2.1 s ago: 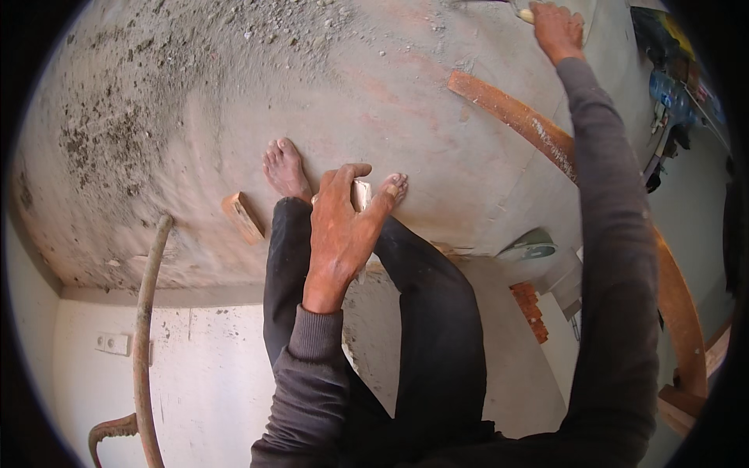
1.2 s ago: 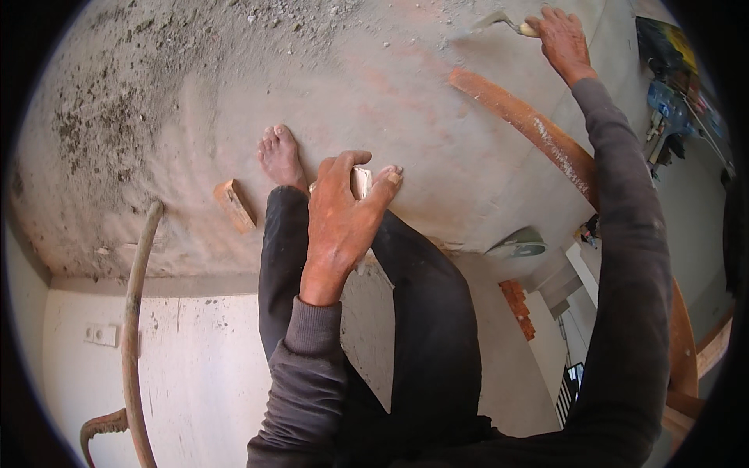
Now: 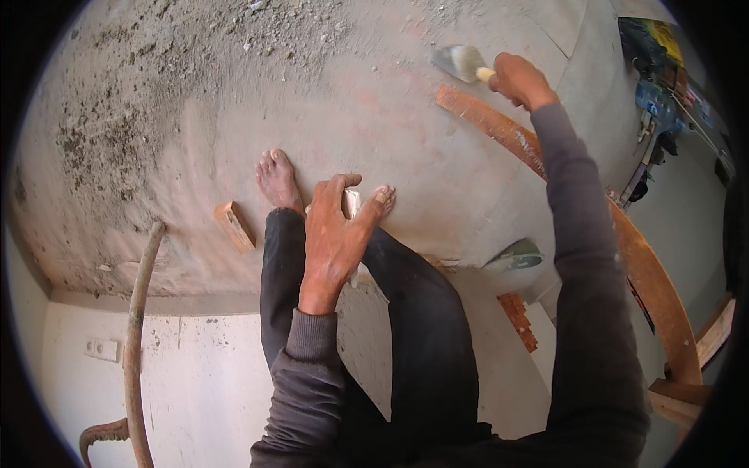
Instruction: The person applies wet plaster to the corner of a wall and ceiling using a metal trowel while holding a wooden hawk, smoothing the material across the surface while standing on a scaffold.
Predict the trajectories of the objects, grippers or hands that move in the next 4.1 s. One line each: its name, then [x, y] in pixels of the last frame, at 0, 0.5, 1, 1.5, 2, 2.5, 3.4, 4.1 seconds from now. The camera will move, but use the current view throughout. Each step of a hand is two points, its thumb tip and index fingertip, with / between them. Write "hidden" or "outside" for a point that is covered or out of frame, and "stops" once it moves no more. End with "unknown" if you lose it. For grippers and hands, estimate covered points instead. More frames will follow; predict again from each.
metal trowel with pale wooden handle: [467, 63] [486, 73] [370, 5] [432, 59] [332, 37] [326, 76] [335, 56] [356, 28]
small wooden plastering hawk: [350, 204] [344, 201] [348, 192] [347, 190] [332, 194] [340, 202] [331, 201] [334, 199]
left hand: [380, 199]/[355, 183] [378, 196]/[352, 181] [380, 188]/[353, 168] [377, 186]/[353, 166] [366, 187]/[341, 169] [371, 197]/[348, 179] [362, 196]/[337, 177] [364, 193]/[340, 172]
right hand: [494, 85]/[498, 83] [451, 87]/[450, 92] [377, 54]/[389, 44] [400, 94]/[413, 93] [332, 102]/[345, 92] [316, 132]/[325, 123] [330, 119]/[340, 113] [345, 86]/[355, 82]

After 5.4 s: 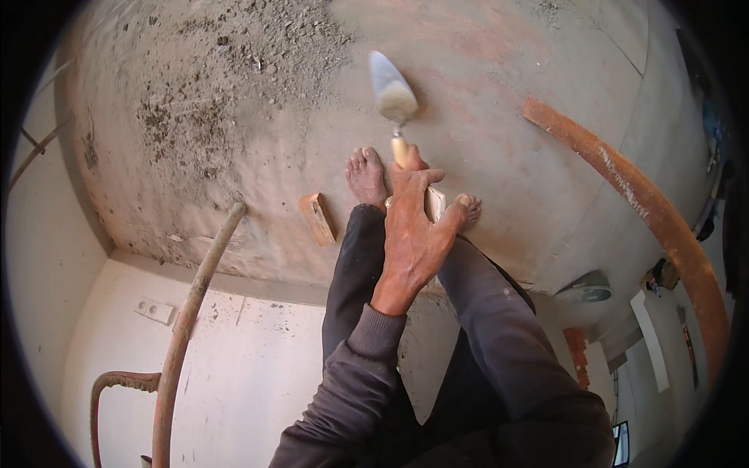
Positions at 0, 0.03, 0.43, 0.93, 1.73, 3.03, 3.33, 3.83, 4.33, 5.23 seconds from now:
metal trowel with pale wooden handle: [397, 101] [403, 105] [371, 104] [569, 79] [545, 6] [607, 40] outside outside [527, 8] outside
small wooden plastering hawk: [434, 205] [433, 205] [431, 202] [458, 181] [456, 156] [475, 159] [489, 162] [493, 162] [491, 159] [476, 158]
left hand: [459, 203]/[436, 178] [459, 202]/[437, 177] [459, 199]/[438, 176] [488, 178]/[461, 154] [489, 150]/[460, 131] [521, 156]/[481, 130] [529, 160]/[489, 132] [527, 160]/[494, 135] [520, 155]/[488, 132] [506, 153]/[477, 132]
right hand: [355, 171]/[360, 161] [351, 172]/[357, 162] [383, 164]/[395, 158] [534, 83]/[535, 90] [525, 44]/[537, 42] [589, 55]/[593, 59] [539, 29]/[552, 28] [462, 26]/[470, 13] [504, 36]/[510, 38] [508, 32]/[511, 33]

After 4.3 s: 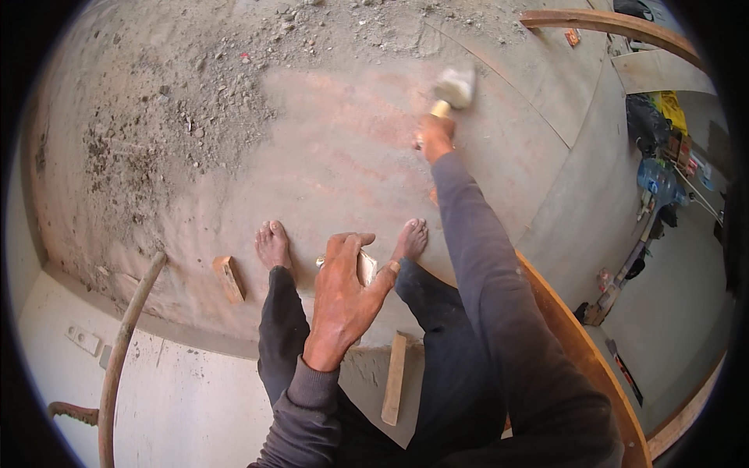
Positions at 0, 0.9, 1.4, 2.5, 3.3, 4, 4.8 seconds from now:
metal trowel with pale wooden handle: [453, 90] [443, 81] [398, 79] [430, 30] [422, 58] [332, 35] [284, 58]
small wooden plastering hawk: [365, 268] [353, 265] [350, 263] [349, 260] [358, 258] [344, 260] [310, 260]
left hand: [392, 267]/[368, 240] [380, 263]/[359, 239] [377, 262]/[355, 238] [375, 258]/[352, 236] [382, 254]/[360, 231] [367, 257]/[345, 237] [331, 253]/[311, 232]
right hand: [422, 118]/[428, 120] [425, 117]/[429, 117] [383, 125]/[392, 123] [415, 74]/[424, 73] [398, 101]/[406, 100] [332, 80]/[337, 79] [303, 122]/[314, 105]

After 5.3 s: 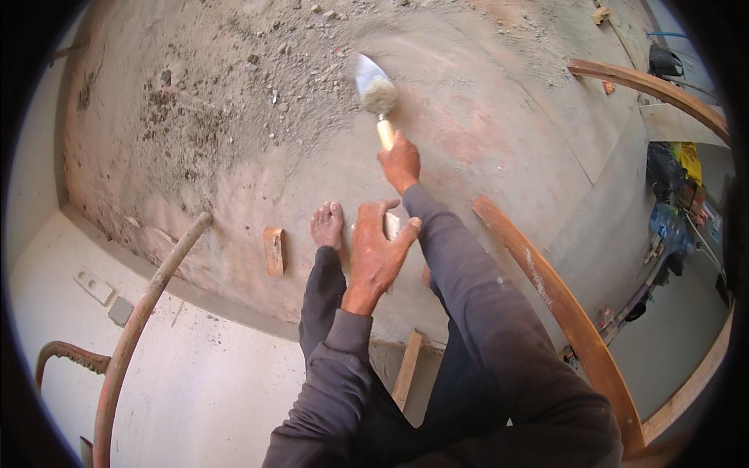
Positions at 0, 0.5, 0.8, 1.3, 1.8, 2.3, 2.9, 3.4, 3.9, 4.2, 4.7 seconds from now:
metal trowel with pale wooden handle: [378, 96] [460, 174] [507, 221] [490, 341] [492, 360] [500, 361] [499, 363] [519, 356] hidden hidden hidden
small wooden plastering hawk: [391, 227] [348, 293] [322, 300] [267, 311] [298, 358] [318, 359] [304, 388] outside hidden hidden hidden
left hand: [415, 225]/[395, 203] [340, 252]/[343, 233] [306, 279]/[320, 245] [243, 297]/[254, 270] [305, 356]/[294, 341] [335, 367]/[331, 355] [295, 393]/[291, 373] outside unknown
right hand: [383, 149]/[394, 141] [455, 235]/[463, 231] [489, 282]/[496, 276] [461, 375]/[464, 373] [475, 389]/[477, 390] [490, 385]/[493, 384] [482, 385]/[482, 386] [499, 370]/[498, 374] [549, 324]/[549, 328] [576, 306]/[576, 312] [587, 296]/[586, 302]

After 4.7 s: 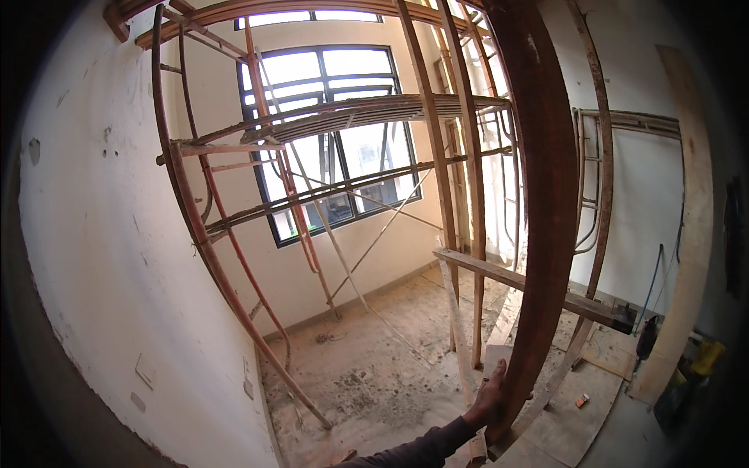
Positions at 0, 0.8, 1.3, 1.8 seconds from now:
small wooden plastering hawk: [497, 362] [509, 359] [487, 350] [444, 340]
left hand: [506, 363]/[512, 363] [489, 371]/[500, 369] [466, 362]/[484, 366] [422, 356]/[435, 346]

